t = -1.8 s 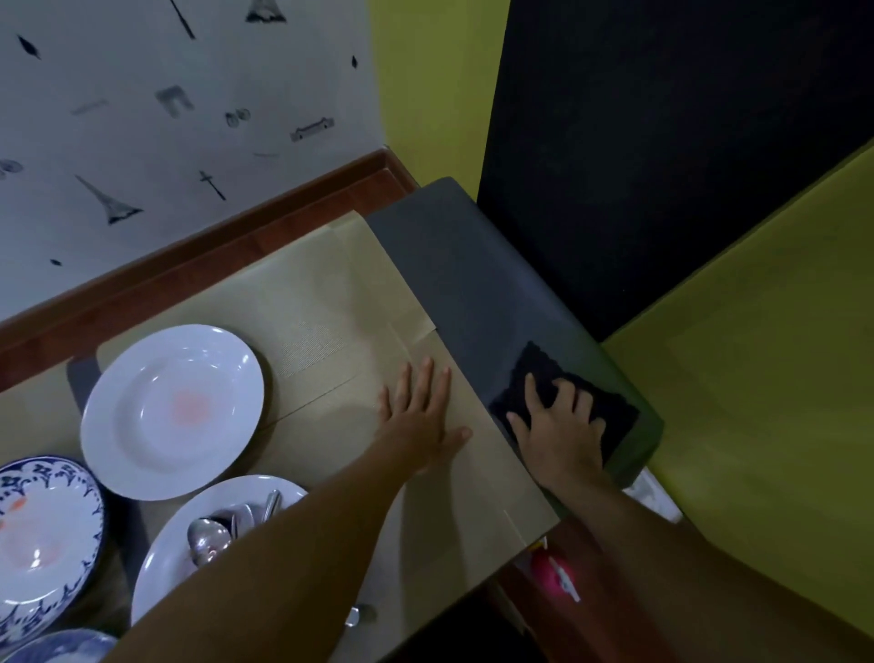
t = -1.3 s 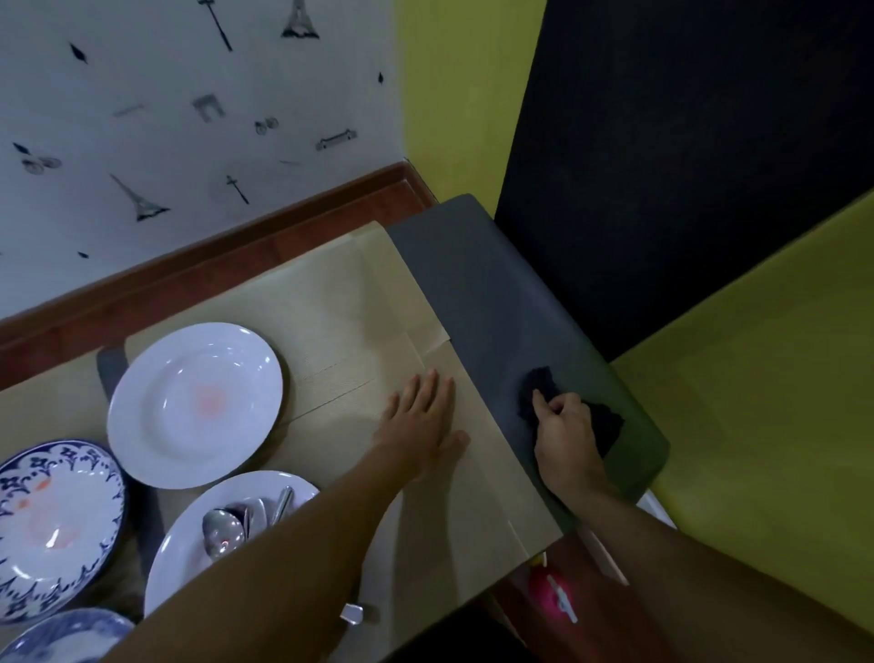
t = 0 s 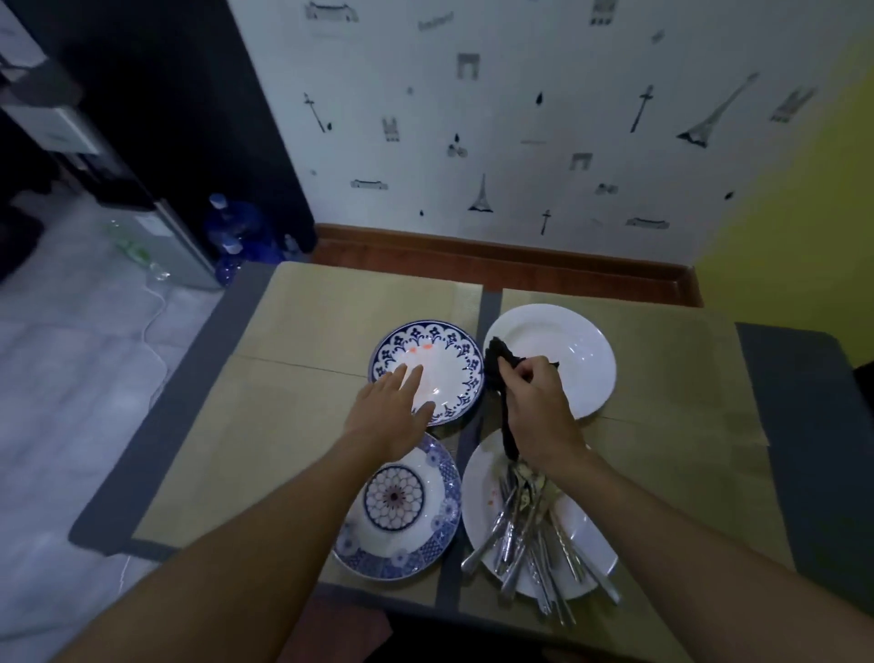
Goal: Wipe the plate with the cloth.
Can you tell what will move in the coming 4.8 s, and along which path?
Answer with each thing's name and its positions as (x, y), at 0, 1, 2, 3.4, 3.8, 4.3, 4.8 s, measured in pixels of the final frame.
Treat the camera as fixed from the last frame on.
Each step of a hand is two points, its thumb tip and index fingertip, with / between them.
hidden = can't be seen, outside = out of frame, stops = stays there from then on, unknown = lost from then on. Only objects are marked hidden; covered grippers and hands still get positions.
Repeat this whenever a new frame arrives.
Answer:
black cloth: (501, 383) (396, 405) (510, 287) (431, 284) (389, 289) (395, 306) (376, 343)
blue-rimmed plate with flower medallion: (395, 503) (374, 474) (501, 355) (440, 313) (457, 325) (455, 330) (438, 320)
left hand: (430, 399)/(417, 362) (325, 430)/(329, 442) (426, 311)/(429, 286) (361, 252)/(379, 230) (372, 255)/(392, 233) (374, 263)/(396, 238) (358, 254)/(381, 237)
right hand: (495, 375)/(504, 368) (420, 421)/(411, 384) (502, 329)/(495, 305) (447, 313)/(448, 280) (412, 328)/(409, 279) (420, 332)/(414, 297) (424, 364)/(401, 343)

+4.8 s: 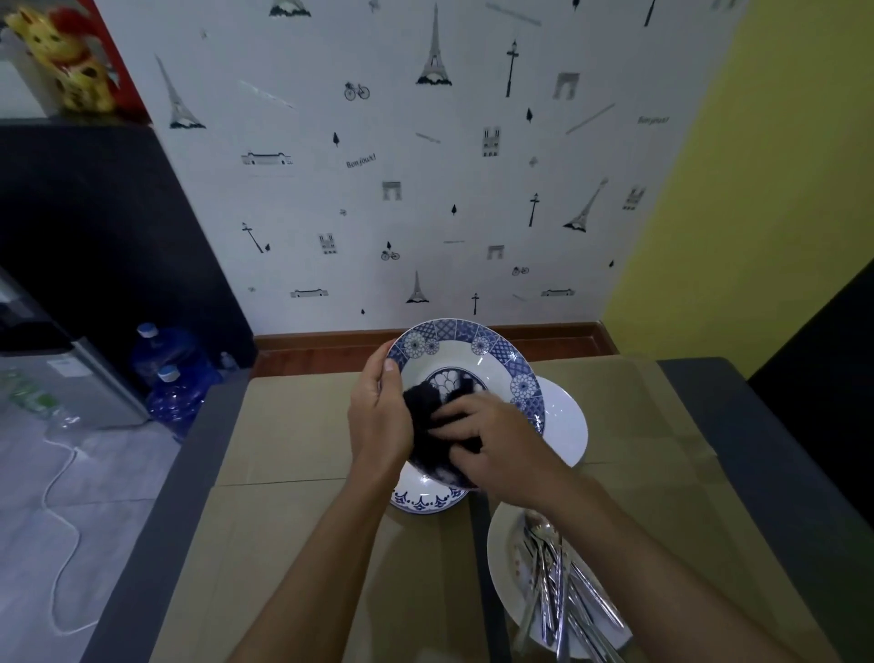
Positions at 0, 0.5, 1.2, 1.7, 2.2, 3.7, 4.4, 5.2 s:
black cloth: (432, 427) (441, 395) (425, 396) (415, 410) (468, 431) (486, 463) (499, 446) (460, 364)
blue-rimmed plate with flower medallion: (462, 399) (460, 402) (467, 400) (447, 403) (423, 493) (419, 595) stops
white plate with navy patterned border: (427, 492) (427, 492) (427, 492) (427, 492) (427, 492) (423, 447) (419, 417) (481, 381)
left hand: (384, 357)/(399, 340) (393, 352)/(401, 328) (383, 362)/(393, 336) (367, 361)/(378, 336) (366, 448)/(376, 426) (395, 482)/(382, 472) (367, 427)/(367, 423) (412, 376)/(414, 351)
right hand: (456, 441)/(428, 427) (455, 422)/(430, 384) (433, 419)/(404, 391) (429, 430)/(399, 405) (474, 409)/(459, 384) (492, 447)/(473, 426) (505, 431)/(488, 410) (460, 388)/(448, 354)

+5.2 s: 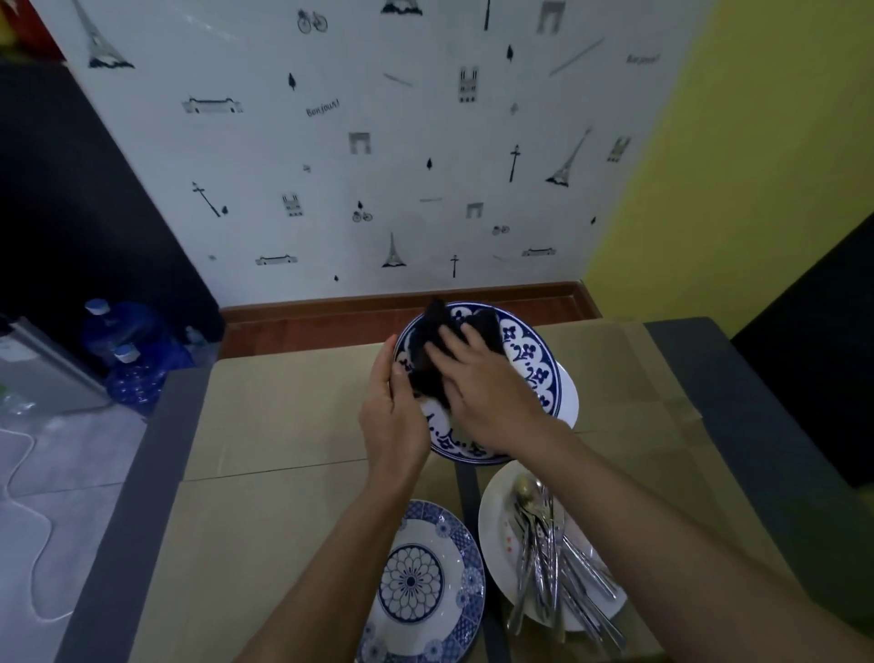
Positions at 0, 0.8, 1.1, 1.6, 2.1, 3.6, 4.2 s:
black cloth: (445, 344) (437, 363) (422, 403) (443, 370) (462, 376) (465, 367) (453, 373)
white plate with navy patterned border: (478, 383) (471, 375) (458, 366) (457, 372) (442, 372) (449, 373) (459, 384)
left hand: (393, 362)/(393, 332) (383, 342)/(388, 315) (368, 339)/(373, 314) (368, 336)/(372, 312) (361, 337)/(362, 311) (369, 330)/(371, 305) (375, 342)/(377, 318)
right hand: (446, 371)/(432, 333) (447, 377)/(432, 346) (435, 423)/(398, 412) (453, 381)/(436, 354) (472, 378)/(468, 369) (470, 374)/(471, 352) (468, 391)/(448, 357)

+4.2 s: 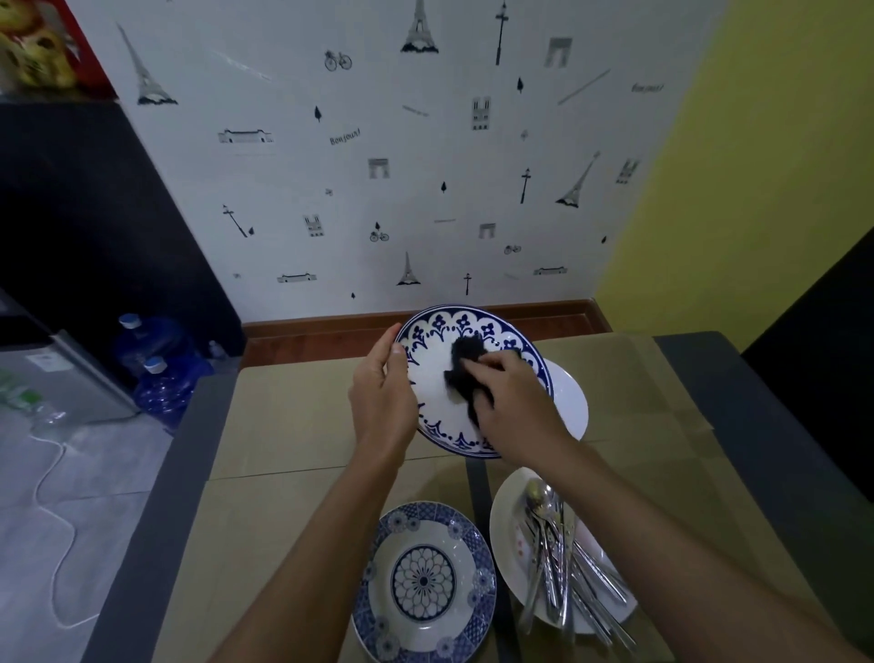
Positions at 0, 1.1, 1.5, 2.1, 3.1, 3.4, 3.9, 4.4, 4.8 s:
black cloth: (466, 373) (457, 404) (510, 416) (523, 420) (565, 409) (594, 406) (604, 397) (556, 366) (528, 340)
white plate with navy patterned border: (471, 380) (460, 395) (434, 429) (418, 446) (406, 442) stops
plain white deep plate: (568, 402) (568, 402) (568, 402) (568, 402) (570, 346) (591, 347) (603, 320) (598, 282) (589, 291)
left hand: (395, 341)/(396, 321) (390, 360)/(394, 341) (379, 408)/(392, 391) (369, 437)/(378, 426) (487, 411)/(482, 407) (494, 410)/(474, 402) (480, 374)/(481, 384) (473, 346)/(471, 325) (474, 337)/(474, 316)
right hand: (480, 390)/(462, 359) (473, 407)/(447, 387) (518, 408)/(495, 388) (529, 416)/(507, 393) (573, 407)/(551, 388) (601, 407)/(580, 388) (611, 399)/(589, 376) (568, 370)/(551, 349) (525, 358)/(522, 320)

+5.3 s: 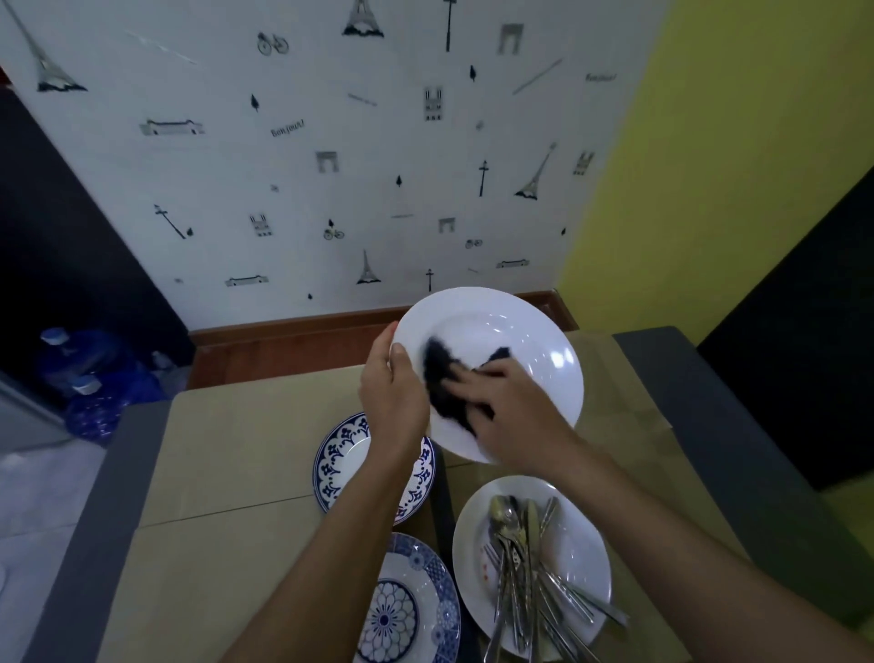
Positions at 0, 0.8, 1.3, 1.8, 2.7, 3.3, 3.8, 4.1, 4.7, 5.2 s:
black cloth: (451, 384) (475, 366) (457, 383) (485, 380) (494, 370) (473, 379) (500, 418) (549, 383) (560, 395) (567, 414)
plain white deep plate: (486, 375) (512, 387) (506, 391) (502, 386) (505, 385) (517, 381) (507, 374) (496, 392) (485, 411) (493, 416)
left hand: (393, 345)/(399, 320) (411, 353)/(415, 327) (410, 348)/(417, 321) (401, 347)/(407, 320) (408, 342)/(416, 318) (426, 339)/(432, 316) (421, 341)/(426, 322) (427, 369)/(430, 348) (444, 414)/(444, 398) (466, 439)/(444, 424)
right hand: (467, 405)/(441, 375) (484, 371)/(470, 354) (462, 404)/(435, 369) (504, 398)/(478, 370) (503, 382)/(485, 355) (486, 395)/(459, 364) (513, 415)/(496, 416) (553, 375)/(535, 371) (561, 385)/(543, 376) (568, 399)/(549, 388)

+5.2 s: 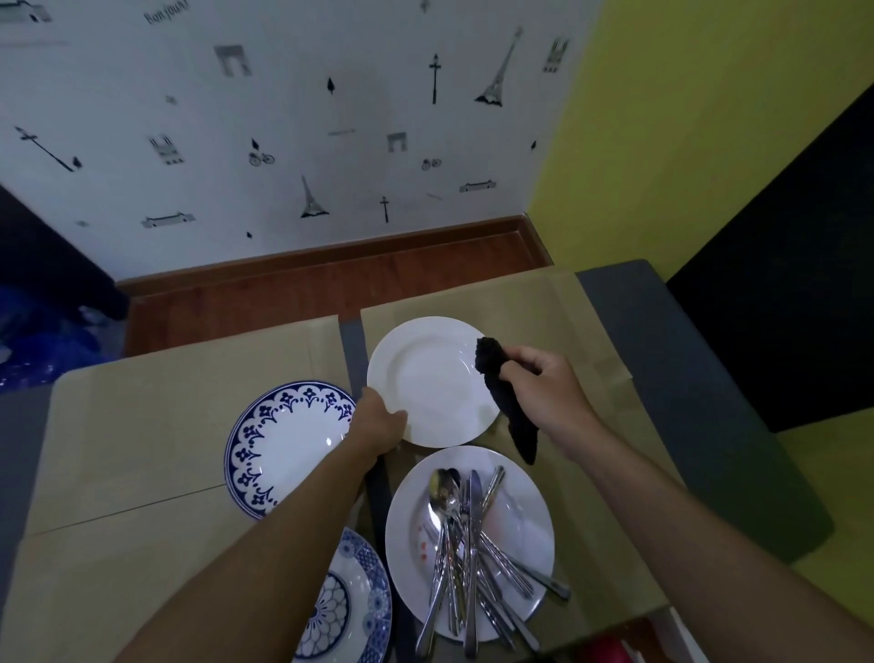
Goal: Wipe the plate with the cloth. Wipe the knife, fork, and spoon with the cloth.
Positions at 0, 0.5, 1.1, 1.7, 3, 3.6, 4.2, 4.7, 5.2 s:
black cloth: (505, 391) (502, 447) (492, 478) (495, 487) (480, 437) (485, 450) (486, 436) (479, 433) (492, 402)
silver table knife: (472, 561) (472, 561) (475, 573) (460, 543) (464, 491) (462, 462) (461, 431) (454, 424) (463, 413)
left hand: (402, 411)/(380, 392) (408, 454)/(410, 447) (487, 561)/(470, 565) (458, 556)/(453, 573) (468, 498)/(471, 506) (467, 486)/(473, 485) (476, 467)/(471, 472) (455, 461)/(456, 453) (460, 467)/(457, 459)
right hand: (508, 372)/(484, 363) (475, 415)/(482, 409) (486, 437)/(476, 432) (480, 448)/(473, 448) (448, 415)/(460, 397) (455, 419)/(455, 415) (454, 410)/(460, 393) (450, 401)/(449, 392) (464, 368)/(467, 363)

